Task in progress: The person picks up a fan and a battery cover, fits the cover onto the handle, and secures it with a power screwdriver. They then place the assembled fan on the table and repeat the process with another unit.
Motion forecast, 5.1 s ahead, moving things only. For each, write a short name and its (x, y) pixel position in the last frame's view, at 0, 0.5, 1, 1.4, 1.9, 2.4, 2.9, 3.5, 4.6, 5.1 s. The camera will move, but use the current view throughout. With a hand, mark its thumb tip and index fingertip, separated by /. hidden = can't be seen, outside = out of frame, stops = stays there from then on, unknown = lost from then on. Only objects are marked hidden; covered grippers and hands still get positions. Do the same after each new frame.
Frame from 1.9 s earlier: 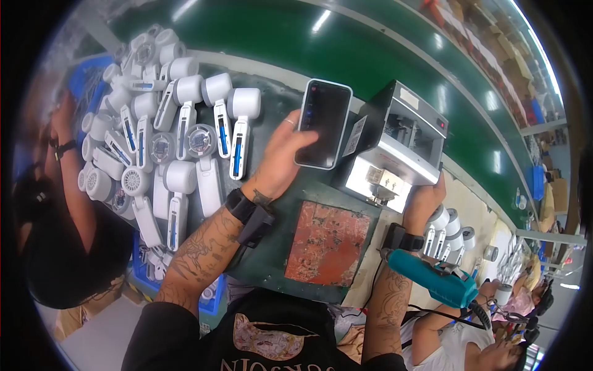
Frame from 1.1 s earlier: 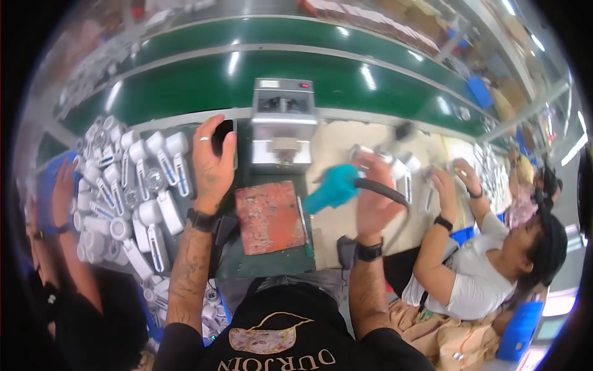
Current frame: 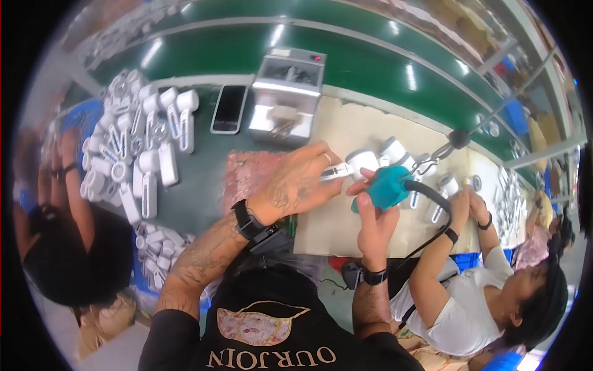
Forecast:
teal power screwdriver: (385, 189) (395, 208) (381, 186) (373, 180) (374, 178) (373, 178) (372, 176) (341, 86) (353, 135) (342, 88)
white handheld fan: (348, 168) (295, 185) (286, 188) (286, 190) (282, 192) (280, 193) (282, 191) (283, 177) (284, 179) (280, 174)
left hand: (337, 180)/(338, 167) (287, 198)/(289, 181) (288, 200)/(285, 180) (288, 200)/(285, 179) (286, 201)/(280, 184) (285, 202)/(278, 187) (286, 201)/(286, 181) (283, 189)/(283, 162) (283, 189)/(283, 160) (279, 182)/(282, 160)
right hand: (361, 194)/(366, 174) (352, 207)/(341, 186) (307, 171)/(303, 146) (300, 166)/(299, 146) (302, 162)/(297, 140) (298, 169)/(295, 143) (301, 167)/(298, 142) (288, 72)/(288, 79) (290, 122)/(292, 136) (287, 77)/(288, 83)

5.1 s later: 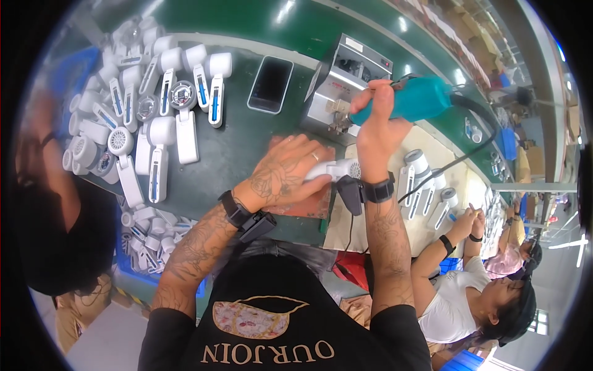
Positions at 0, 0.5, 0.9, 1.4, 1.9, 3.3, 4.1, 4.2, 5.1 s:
teal power screwdriver: (404, 102) (411, 161) (405, 168) (398, 159) (445, 226) (424, 210) (427, 186) (426, 186) (425, 200)
white handheld fan: (330, 171) (333, 167) (332, 171) (328, 169) (298, 149) hidden hidden hidden hidden
white handheld fan: (412, 173) (412, 173) (412, 173) (412, 173) (412, 173) (398, 176) (342, 181) (341, 181) (346, 173)
left hand: (326, 178)/(332, 155) (323, 175)/(330, 153) (322, 178)/(332, 157) (323, 175)/(332, 152) (284, 164)/(284, 141) (380, 184)/(382, 171) (335, 190)/(337, 174) (334, 190)/(336, 173) (338, 181)/(332, 168)
right hand: (384, 85)/(372, 86) (399, 152)/(376, 139) (392, 163)/(373, 147) (379, 151)/(362, 155) (460, 229)/(437, 199) (421, 215)/(410, 191) (427, 198)/(394, 151) (426, 196)/(393, 150) (431, 203)/(408, 168)

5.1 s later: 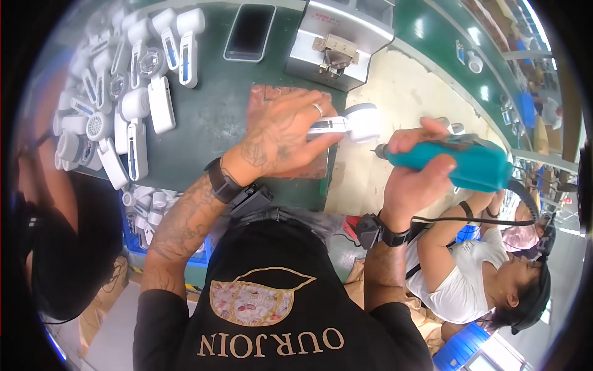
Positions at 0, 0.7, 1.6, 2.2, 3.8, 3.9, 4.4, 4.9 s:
teal power screwdriver: (447, 161) (381, 65) (381, 65) (381, 65) (385, 64) (393, 90) (462, 218) (451, 179)
white handheld fan: (343, 124) (344, 163) (493, 140) (482, 144) (473, 180) (473, 180) (473, 180) hidden
white handheld fan: (436, 147) (436, 147) (436, 147) (436, 147) (436, 147) (436, 147) (430, 144) (352, 141)
left hand: (336, 135)/(328, 119) (320, 194)/(324, 171) (295, 153)/(297, 149) (294, 151)/(294, 150) (282, 120)/(285, 124) (320, 102)/(322, 106) (432, 152)/(423, 135) (345, 149)/(349, 134)
right hand: (455, 167)/(424, 119) (319, 212)/(365, 169) (489, 141)/(499, 148) (481, 139)/(489, 149) (377, 99)/(418, 81) (394, 118)/(408, 95) (450, 217)/(461, 197) (447, 187)/(434, 146)

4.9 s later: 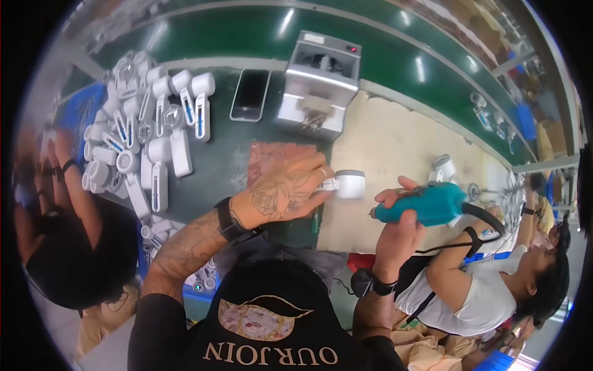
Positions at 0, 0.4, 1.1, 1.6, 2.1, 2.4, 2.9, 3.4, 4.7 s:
teal power screwdriver: (423, 206) (419, 177) (363, 96) (365, 118) (362, 129) (381, 80) (357, 87) (364, 139) (369, 198)
white handheld fan: (334, 185) (325, 186) (313, 169) (311, 166) (324, 173) (318, 164) (315, 168) (312, 166) (198, 89)
left hand: (328, 193)/(331, 179) (316, 188)/(318, 172) (311, 180)/(309, 155) (306, 176)/(306, 151) (318, 180)/(314, 155) (307, 175)/(311, 154) (305, 171)/(308, 155) (304, 172)/(307, 153) (226, 94)/(215, 76)
right hand: (412, 212)/(406, 179) (412, 173)/(382, 146) (333, 86)/(326, 93) (333, 111)/(326, 114) (342, 119)/(335, 128) (349, 77)/(340, 71) (335, 79)/(327, 91) (341, 138)/(336, 136) (397, 184)/(383, 176)

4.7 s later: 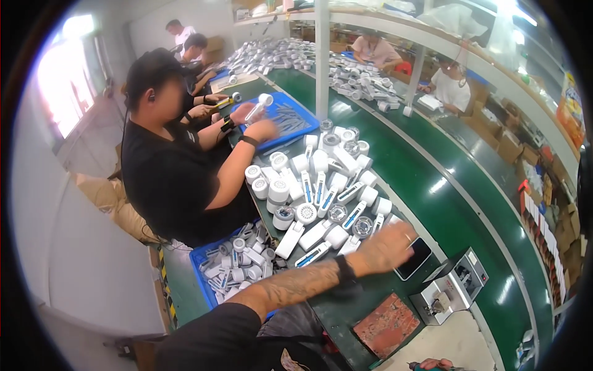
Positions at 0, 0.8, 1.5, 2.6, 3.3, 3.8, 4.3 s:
teal power screwdriver: (428, 367) outside outside (452, 339) stops
white handheld fan: outside outside outside (396, 331) (394, 334) stops
white battery cover: hidden hidden hidden (390, 349) (414, 361) (386, 370) outside
left hand: (407, 248)/(410, 231) (455, 370)/(461, 360) (433, 369)/(439, 363) (390, 332)/(401, 339) (389, 334)/(401, 341) (388, 332)/(402, 339) (388, 351)/(400, 343)
right hand: (448, 368)/(441, 361) outside outside (381, 344)/(400, 337) (400, 367)/(425, 357) (381, 363)/(400, 353) (395, 367)/(408, 357)

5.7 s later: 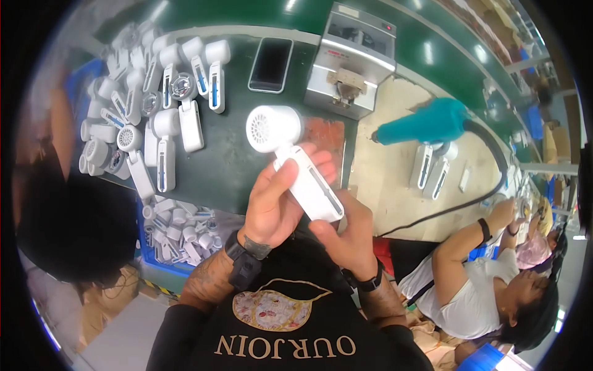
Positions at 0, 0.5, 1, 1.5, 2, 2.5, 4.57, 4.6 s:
teal power screwdriver: (423, 125) (423, 125) (426, 145) (451, 181) (407, 113) (395, 105) (385, 84) (385, 85)
white handheld fan: (292, 160) (274, 162) (297, 129) (351, 152) (343, 154) (337, 156) (341, 149) (342, 149)
white battery cover: (312, 190) (291, 190) hidden hidden hidden hidden hidden hidden
left hand: (289, 160)/(312, 145) (277, 164)/(290, 148) (292, 149)/(286, 125) (340, 162)/(347, 137) (336, 165)/(342, 140) (336, 165)/(336, 139) (336, 159)/(338, 130) (337, 160)/(339, 130)
right hand: (312, 219)/(325, 201) (333, 207)/(346, 192) (386, 154)/(395, 125) (437, 192)/(431, 157) (438, 149)/(388, 109) (426, 142)/(377, 106) (389, 103)/(371, 100) (389, 103)/(370, 102)

